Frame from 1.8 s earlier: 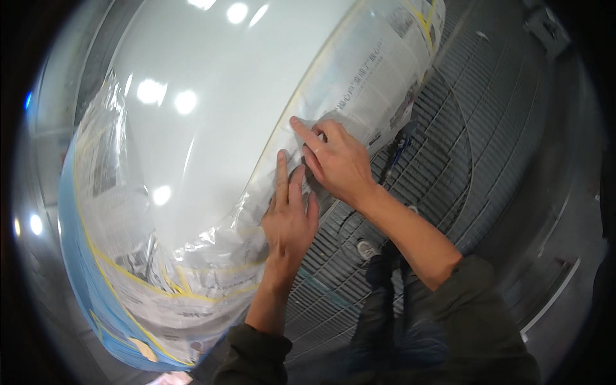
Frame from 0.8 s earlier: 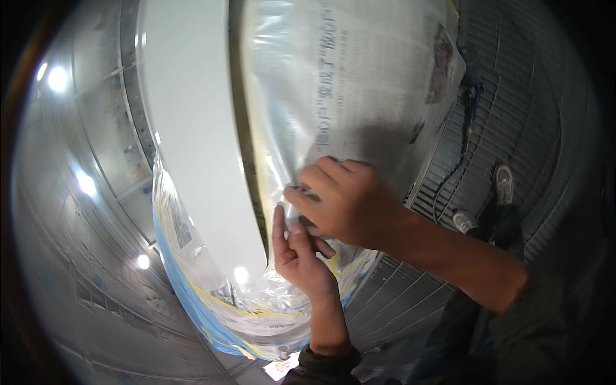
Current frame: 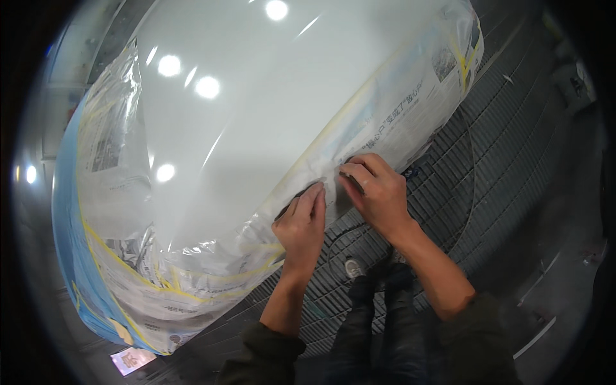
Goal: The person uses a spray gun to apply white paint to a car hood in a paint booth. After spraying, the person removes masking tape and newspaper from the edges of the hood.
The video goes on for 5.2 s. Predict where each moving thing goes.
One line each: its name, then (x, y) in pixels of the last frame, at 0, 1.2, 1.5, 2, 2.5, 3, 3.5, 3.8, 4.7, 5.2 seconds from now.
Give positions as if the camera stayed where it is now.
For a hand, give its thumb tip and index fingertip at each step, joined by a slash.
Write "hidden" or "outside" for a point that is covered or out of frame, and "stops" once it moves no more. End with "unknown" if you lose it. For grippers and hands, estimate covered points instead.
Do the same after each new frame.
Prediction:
plastic-covered newspaper masking with yellow tape: (371, 146) (365, 149) (366, 134) (367, 140) (359, 154) (364, 147) (367, 144) (366, 143) (348, 161) (364, 162)
left hand: (320, 194)/(316, 183) (325, 188)/(324, 178) (316, 184)/(314, 170) (313, 193)/(311, 180) (312, 208)/(307, 196) (323, 196)/(323, 189) (323, 195)/(323, 191) (322, 195)/(321, 191) (300, 232)/(294, 226) (247, 259)/(225, 244)
right hand: (346, 180)/(345, 171) (349, 187)/(343, 174) (337, 172)/(328, 159) (336, 166)/(333, 162) (339, 191)/(334, 182) (346, 192)/(340, 185) (343, 188)/(341, 183) (343, 186)/(339, 183) (351, 180)/(346, 181) (360, 186)/(356, 183)

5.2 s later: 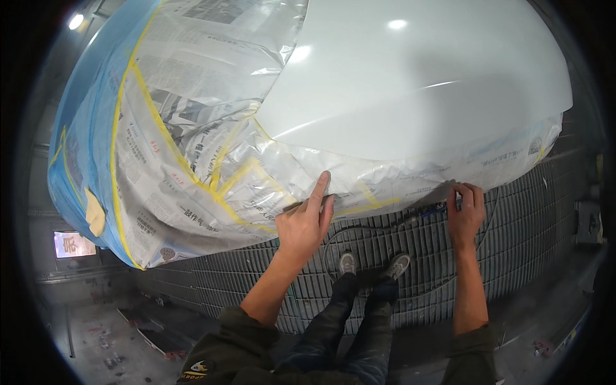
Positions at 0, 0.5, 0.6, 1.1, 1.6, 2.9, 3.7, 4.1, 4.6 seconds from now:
plastic-covered newspaper masking with yellow tape: (460, 175) (455, 179) (454, 171) (472, 167) (478, 160) (478, 160) (489, 158) (493, 158) (495, 157)
left hand: (331, 199)/(324, 172) (329, 202)/(325, 175) (338, 204)/(339, 180) (425, 185)/(434, 174) (427, 176)/(429, 174) (431, 181)/(433, 172) (433, 176)/(437, 164) (435, 174)/(439, 156) (440, 166)/(444, 147)
right hand: (454, 191)/(456, 186) (436, 199)/(441, 193) (439, 193)/(445, 187) (441, 190)/(444, 180) (454, 168)/(460, 168) (448, 168)/(462, 161) (463, 163)/(472, 157) (460, 160)/(466, 152) (457, 163)/(466, 150)

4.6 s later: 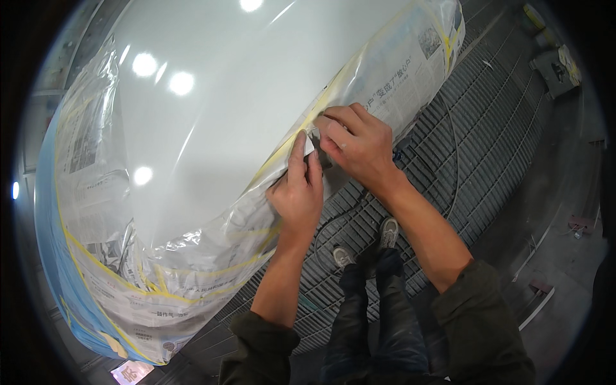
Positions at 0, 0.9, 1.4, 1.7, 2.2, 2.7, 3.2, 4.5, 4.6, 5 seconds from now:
plastic-covered newspaper masking with yellow tape: (371, 96) (373, 93) (376, 96) (383, 90) (386, 83) (383, 94) (387, 100) (378, 100) (380, 97) (389, 88)
crumpled newspaper sheet: hidden hidden hidden (344, 131) (344, 131) (344, 131) (344, 131) (356, 143) (355, 142) (356, 134)
left hand: (311, 154)/(299, 135) (307, 152)/(297, 134) (313, 159)/(307, 147) (312, 159)/(300, 144) (323, 159)/(323, 148) (318, 158)/(318, 137) (322, 173)/(312, 150) (333, 191)/(336, 184) stops
right hand: (327, 139)/(320, 122) (362, 105)/(361, 101) (331, 128)/(339, 119) (364, 97)/(370, 103) (368, 114)/(374, 95) (339, 126)/(332, 98) (356, 142)/(350, 128) (359, 179)/(354, 175) (362, 178)/(355, 175) (371, 162)/(371, 153)

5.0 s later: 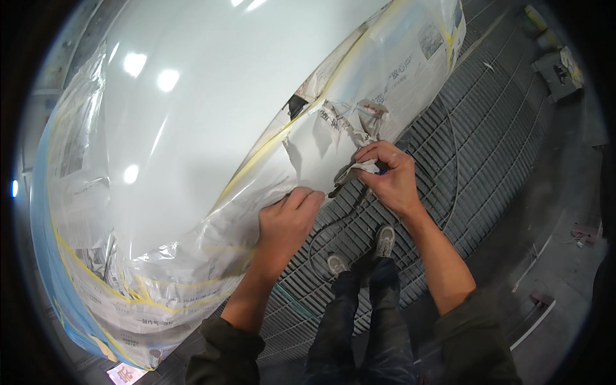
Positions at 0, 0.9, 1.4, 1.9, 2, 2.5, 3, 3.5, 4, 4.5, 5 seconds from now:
plastic-covered newspaper masking with yellow tape: (382, 89) (383, 68) (385, 64) (392, 68) (404, 61) (433, 62) (413, 60) stops
crumpled newspaper sheet: (345, 140) (350, 167) (350, 167) (350, 167) (350, 167) (350, 167) (339, 104) (339, 101) (346, 112) (354, 103) (352, 107)
left hand: (314, 201)/(318, 195) (321, 140)/(312, 122) (314, 122)/(306, 108) (312, 117)/(309, 115) (313, 127)/(311, 125) (319, 158)/(311, 147) (345, 145)/(333, 132) (338, 132)/(328, 123) (355, 162)/(348, 149) (368, 188)/(375, 172) (308, 195)/(306, 185)
right hand: (361, 170)/(361, 160) (327, 106)/(315, 90) (328, 111)/(325, 101) (334, 101)/(330, 98) (348, 89)/(343, 92) (421, 109)/(421, 105) (360, 113)/(375, 89) (352, 107)/(360, 101) (351, 125)/(360, 116) (348, 110)/(357, 99) (321, 173)/(322, 154)

